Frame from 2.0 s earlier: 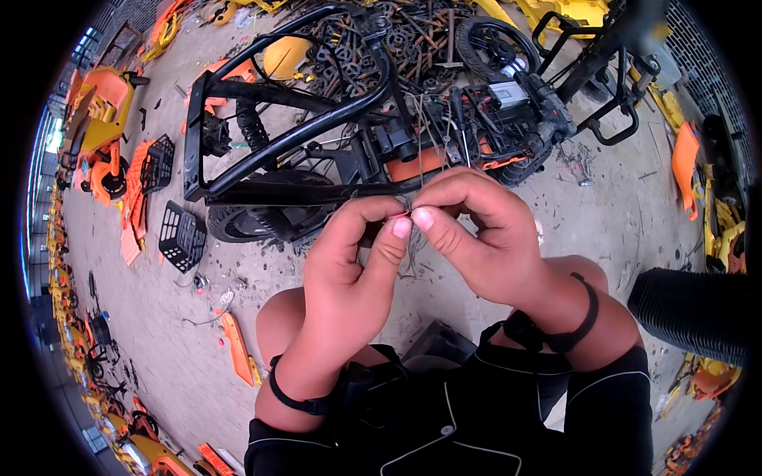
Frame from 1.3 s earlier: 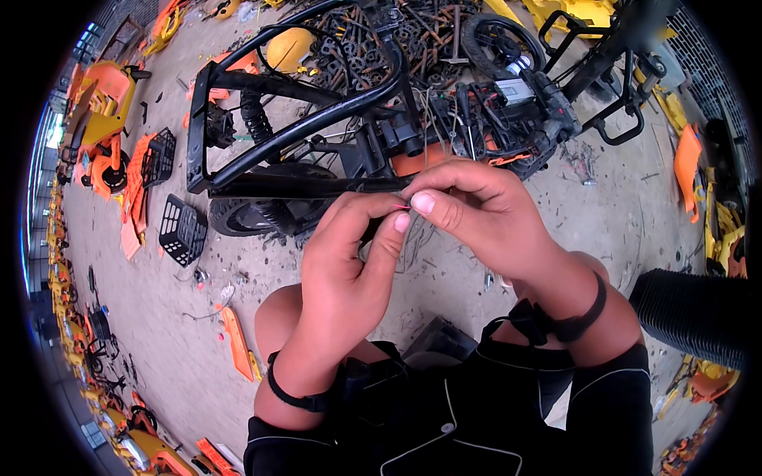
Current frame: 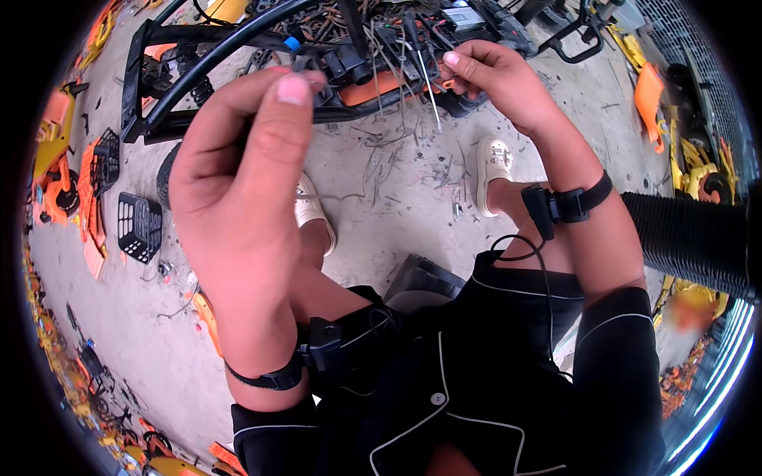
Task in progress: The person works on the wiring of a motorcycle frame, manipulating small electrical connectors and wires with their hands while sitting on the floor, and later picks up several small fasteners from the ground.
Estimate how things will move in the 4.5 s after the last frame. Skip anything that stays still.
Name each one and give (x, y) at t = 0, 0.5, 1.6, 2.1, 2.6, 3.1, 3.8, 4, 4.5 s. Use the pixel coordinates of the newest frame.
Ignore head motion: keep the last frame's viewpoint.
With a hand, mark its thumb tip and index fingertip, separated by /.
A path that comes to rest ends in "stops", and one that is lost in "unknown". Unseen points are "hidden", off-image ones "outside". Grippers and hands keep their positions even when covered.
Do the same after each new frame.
small connector with red and black wires: (299, 68) (205, 113) (381, 103) (307, 94) (332, 89) (370, 81) (279, 14) (254, 6) (289, 20)
small metal pick tool with socket end: hidden hidden hidden hidden hidden hidden hidden (351, 38) outside
left hand: (286, 85)/(291, 75) (178, 121)/(216, 110) (383, 114)/(376, 106) (308, 102)/(302, 99) (331, 98)/(324, 99) (370, 81)/(362, 86) (276, 31)/(285, 18) (248, 19)/(248, 7) (282, 43)/(276, 16)
right hand: (443, 58)/(446, 70) (487, 145)/(495, 144) (456, 212)/(460, 212) (424, 211)/(426, 217) (463, 288)/(463, 286) (442, 268)/(439, 268) (375, 120)/(388, 114) (345, 53)/(357, 40) outside

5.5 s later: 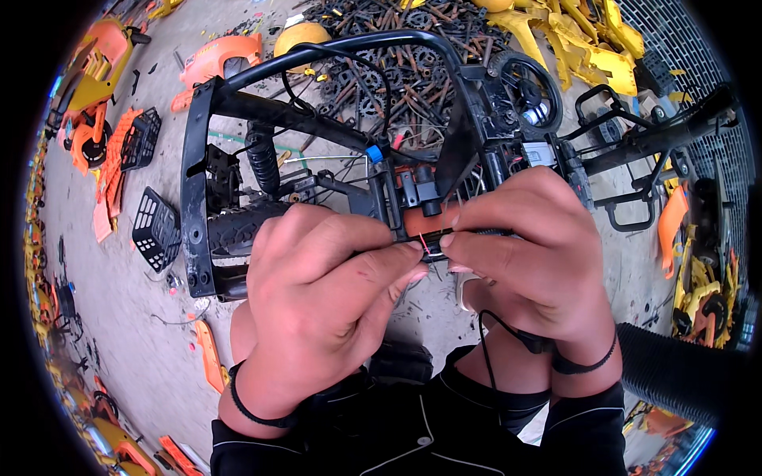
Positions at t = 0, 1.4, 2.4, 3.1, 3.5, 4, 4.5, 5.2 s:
small metal pick tool with socket end: (482, 232) (493, 228) hidden hidden (446, 251) (457, 249) (450, 254) (440, 252)
left hand: (405, 273)/(407, 255) (407, 273)/(411, 252) (387, 270)/(397, 254) (398, 266)/(408, 249) (408, 275)/(408, 248) (403, 275)/(401, 247) (405, 269)/(405, 249) (402, 269)/(401, 256)
right hand: (470, 282)/(459, 248) (472, 296)/(467, 261) (456, 325)/(457, 281) (471, 294)/(457, 261) (476, 276)/(465, 253) (462, 268)/(473, 242) (460, 282)/(468, 252) (465, 281)/(452, 251)

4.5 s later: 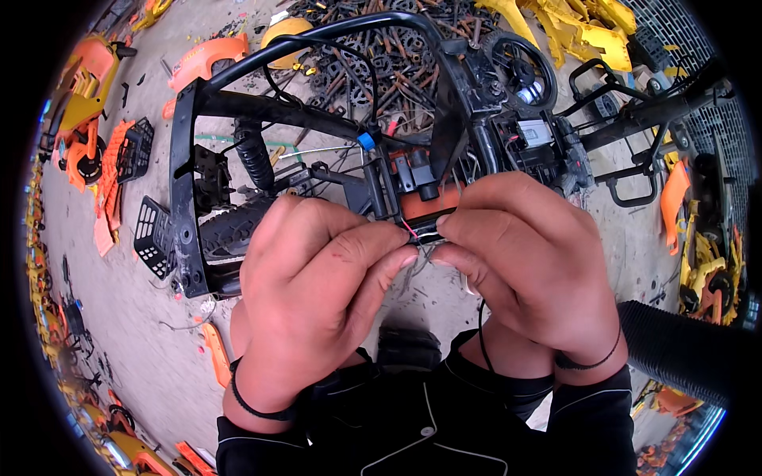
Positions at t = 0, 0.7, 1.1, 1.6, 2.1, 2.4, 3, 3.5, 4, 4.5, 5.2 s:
small connector with red and black wires: (413, 237) (410, 238) (410, 238) (409, 238) (410, 237) (410, 237) (404, 245) (384, 264) (407, 303) (410, 334) (396, 338)
small metal pick tool with socket end: (443, 234) (432, 233) (428, 232) (429, 230) (431, 230) (437, 227) (450, 239) (420, 264) (439, 301) (445, 336) (431, 342)
right hand: (456, 264)/(461, 231) (462, 262)/(445, 231) (464, 264)/(444, 232) (463, 266)/(444, 238) (457, 264)/(442, 236) (457, 259)/(449, 236) (463, 276)/(452, 249) (425, 289)/(434, 268) (464, 335)/(459, 326) (454, 356)/(450, 358) (453, 377)/(459, 365)

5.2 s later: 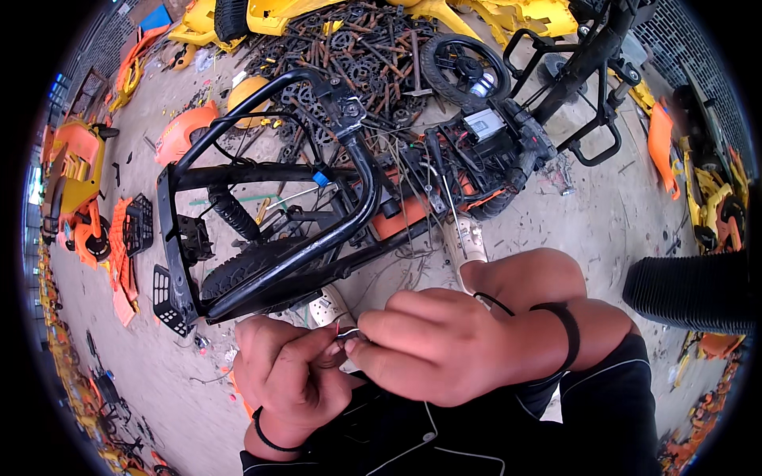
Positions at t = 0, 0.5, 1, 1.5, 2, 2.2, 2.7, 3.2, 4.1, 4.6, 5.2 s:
small connector with red and black wires: (338, 334) (338, 339) (325, 320) (330, 324) (319, 324) (314, 327) (303, 319) (308, 308) (320, 293) (315, 288) (310, 291)
small metal pick tool with socket end: (357, 331) (351, 318) (338, 314) (341, 312) (334, 315) (331, 316) (322, 308) (339, 287) (388, 283) (383, 271) (380, 279)
left hand: (326, 344)/(332, 329) (324, 340)/(323, 335) (323, 318)/(314, 316) (329, 318)/(317, 321) (329, 327)/(312, 318) (325, 333)/(312, 318) (312, 328)/(302, 309) (321, 314)/(297, 300) (330, 304)/(306, 290) (320, 303)/(300, 290) (308, 308)/(289, 300)
right hand: (391, 364)/(383, 349) (361, 339)/(358, 331) (355, 330)/(347, 316) (352, 331)/(347, 314) (347, 335)/(341, 318) (344, 336)/(337, 318) (337, 329)/(324, 308) (346, 296)/(325, 276) (331, 302)/(327, 291) (329, 298)/(329, 290) (324, 304)/(329, 296)

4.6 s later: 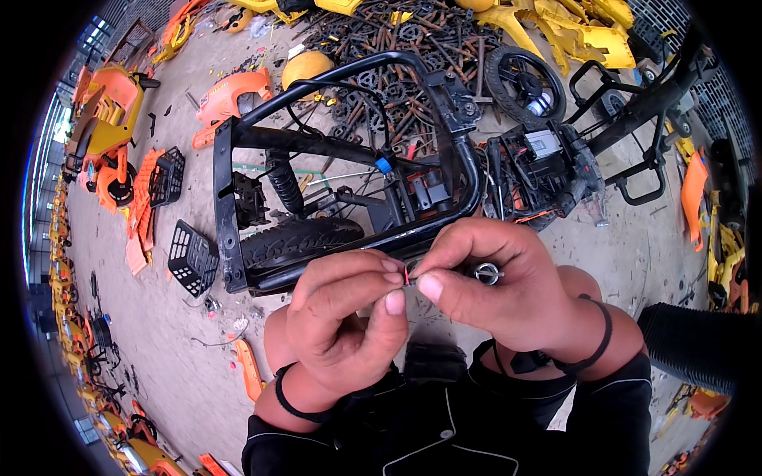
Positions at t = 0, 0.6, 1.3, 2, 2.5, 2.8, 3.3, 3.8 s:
small connector with red and black wires: (407, 278) (402, 280) (399, 277) (399, 268) (411, 274) (410, 285) (404, 285) (425, 253)
small metal pick tool with socket end: (485, 273) (481, 280) (481, 277) (465, 280) (467, 290) (468, 300) (468, 304) (490, 273)
left hand: (403, 294)/(392, 279) (393, 298)/(379, 287) (374, 306)/(354, 285) (394, 279)/(382, 260) (410, 283)/(397, 271) (413, 287)/(392, 281) (370, 280)/(353, 274) (385, 292)/(374, 279)
right hand: (424, 291)/(423, 283) (416, 296)/(424, 289) (414, 290)/(417, 280) (408, 291)/(414, 273) (414, 294)/(423, 290) (414, 302)/(420, 299) (420, 300)/(426, 301) (435, 271)/(435, 265)

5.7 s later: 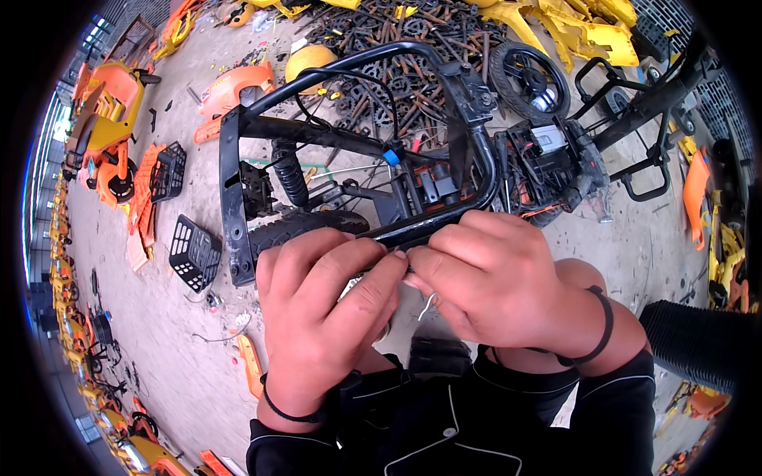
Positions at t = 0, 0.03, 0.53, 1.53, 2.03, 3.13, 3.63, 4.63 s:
small connector with red and black wires: (404, 259) (404, 259) (409, 266) (420, 310) (421, 319) (436, 258) (429, 255) (429, 266)
small metal pick tool with socket end: (431, 302) (430, 302) (433, 318) (446, 342) (455, 355) (486, 278) stops
left hand: (379, 279)/(390, 261) (379, 279)/(391, 261) (389, 292)/(401, 280) (414, 311)/(404, 304) (426, 319)/(397, 313) (386, 273)/(387, 249) (403, 283)/(392, 263) (422, 290)/(413, 261)
right hand: (438, 283)/(432, 266) (439, 284)/(432, 266) (452, 294)/(438, 277) (458, 319)/(461, 302) (462, 329)/(461, 312) (430, 273)/(431, 256) (428, 271)/(427, 254) (430, 289)/(433, 273)

